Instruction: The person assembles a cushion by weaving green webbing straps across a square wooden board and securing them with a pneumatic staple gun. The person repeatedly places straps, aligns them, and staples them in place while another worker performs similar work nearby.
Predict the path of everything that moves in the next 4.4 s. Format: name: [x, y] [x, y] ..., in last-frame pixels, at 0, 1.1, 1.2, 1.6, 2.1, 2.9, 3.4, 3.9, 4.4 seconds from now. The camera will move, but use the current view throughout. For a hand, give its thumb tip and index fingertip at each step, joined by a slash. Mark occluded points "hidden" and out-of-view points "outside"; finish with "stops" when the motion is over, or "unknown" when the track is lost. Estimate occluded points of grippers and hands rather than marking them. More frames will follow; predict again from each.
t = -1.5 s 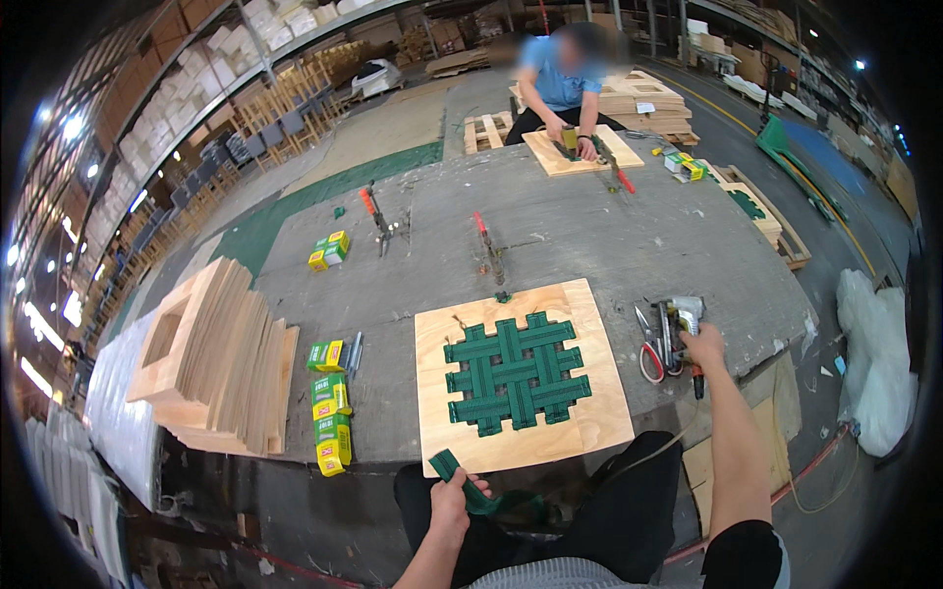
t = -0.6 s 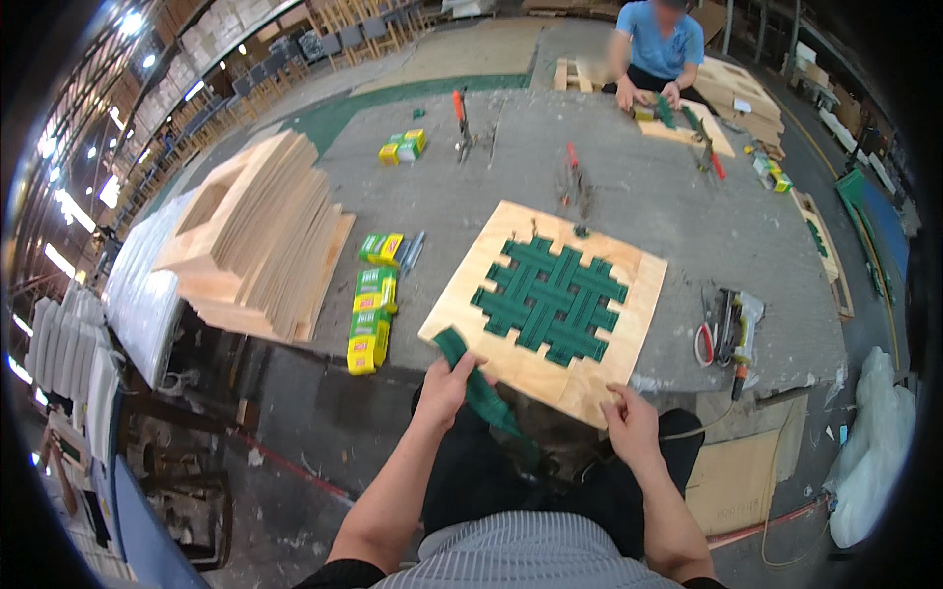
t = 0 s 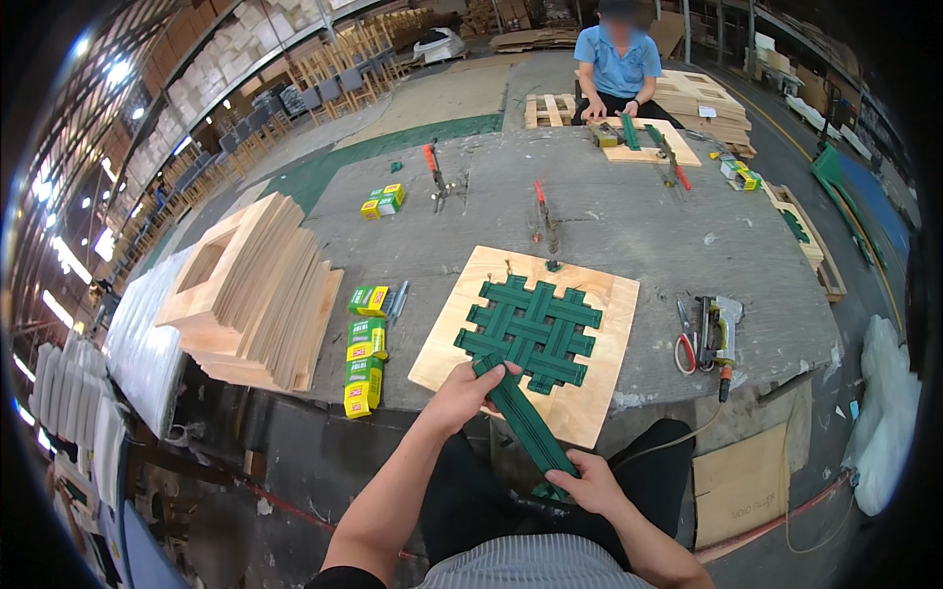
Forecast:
long green webbing strap: [525, 420] [556, 391] [554, 385] [532, 363] [533, 353] [577, 395] [582, 393] [578, 393] [564, 382]
left hand: [502, 367]/[517, 370] [535, 350]/[524, 344] [536, 349]/[525, 343] [538, 348]/[528, 343] [523, 320]/[520, 318] [514, 323]/[522, 326] [523, 317]/[525, 316] [521, 318]/[522, 319] [517, 307]/[517, 312]
right hand: [547, 475]/[552, 474] [599, 443]/[606, 424] [576, 415]/[579, 395] [519, 365]/[525, 355] [525, 343]/[523, 346] [538, 332]/[529, 340] [536, 316]/[525, 330] [533, 316]/[519, 324] [599, 400]/[599, 393]

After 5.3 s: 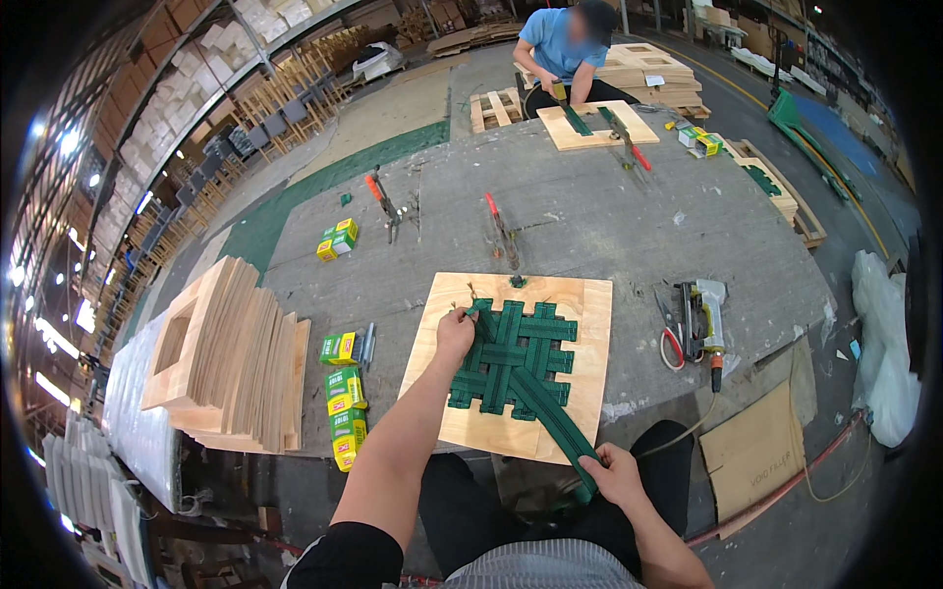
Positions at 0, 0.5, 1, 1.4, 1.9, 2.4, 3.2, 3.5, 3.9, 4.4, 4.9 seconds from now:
long green webbing strap: [545, 408] [539, 407] [536, 402] [538, 402] [534, 398] [534, 397] [531, 393] [546, 396] [540, 394] [540, 401] [541, 404]
left hand: [478, 310]/[477, 312] [449, 291]/[446, 297] [444, 275]/[442, 283] [483, 330]/[487, 333] [485, 333]/[488, 337] [483, 331]/[490, 338] [451, 323]/[445, 307] [474, 329]/[470, 316] [473, 325]/[463, 309] stops
right hand: [580, 460]/[592, 465] [576, 459]/[591, 460] [579, 466]/[592, 465] [605, 452]/[614, 440] [499, 335]/[502, 326] [498, 334]/[494, 327] [483, 312]/[482, 309] [480, 300]/[482, 298] [474, 304]/[476, 302] [635, 273]/[637, 270] [703, 317]/[719, 318]

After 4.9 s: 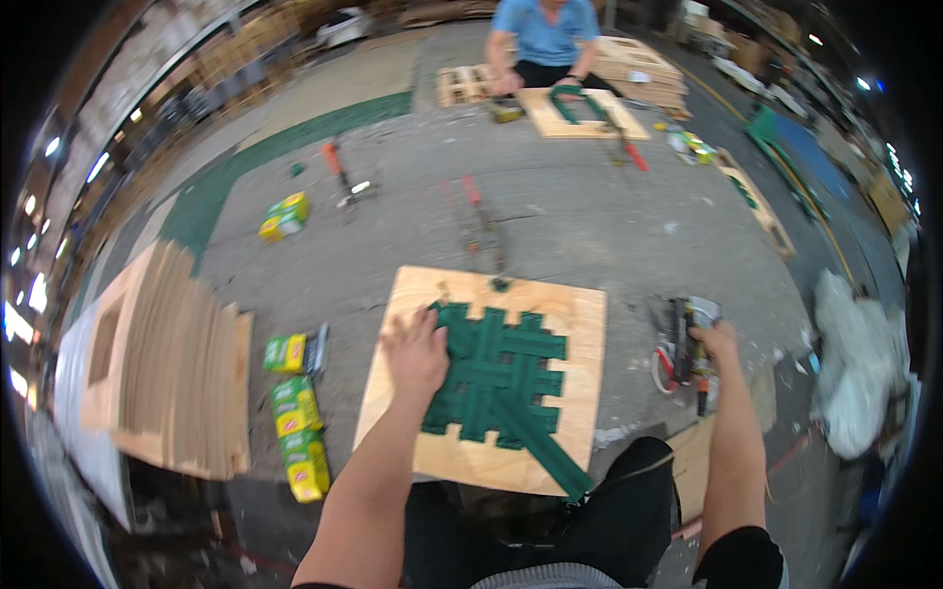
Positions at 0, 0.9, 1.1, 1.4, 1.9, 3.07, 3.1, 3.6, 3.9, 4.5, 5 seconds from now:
pneumatic staple gun: [694, 339] [472, 311] [467, 312] [461, 309] [454, 318] [480, 317] [479, 318] [669, 347] [681, 351] stops
left hand: [441, 331]/[429, 311] [453, 330]/[440, 307] [454, 333]/[440, 309] [450, 332]/[438, 310] [446, 337]/[442, 326] [449, 341]/[445, 331] [446, 341]/[442, 332] [438, 336]/[432, 326] [430, 327]/[422, 318] [444, 423]/[427, 408] [406, 407]/[401, 395]
right hand: [691, 331]/[705, 332] [445, 308]/[454, 298] [445, 310]/[453, 300] [442, 311]/[451, 306] [435, 315]/[445, 309] [460, 311]/[470, 302] [464, 312]/[474, 304] [673, 308]/[672, 322] [684, 346]/[694, 342] [565, 479]/[575, 467] [539, 484]/[553, 479]

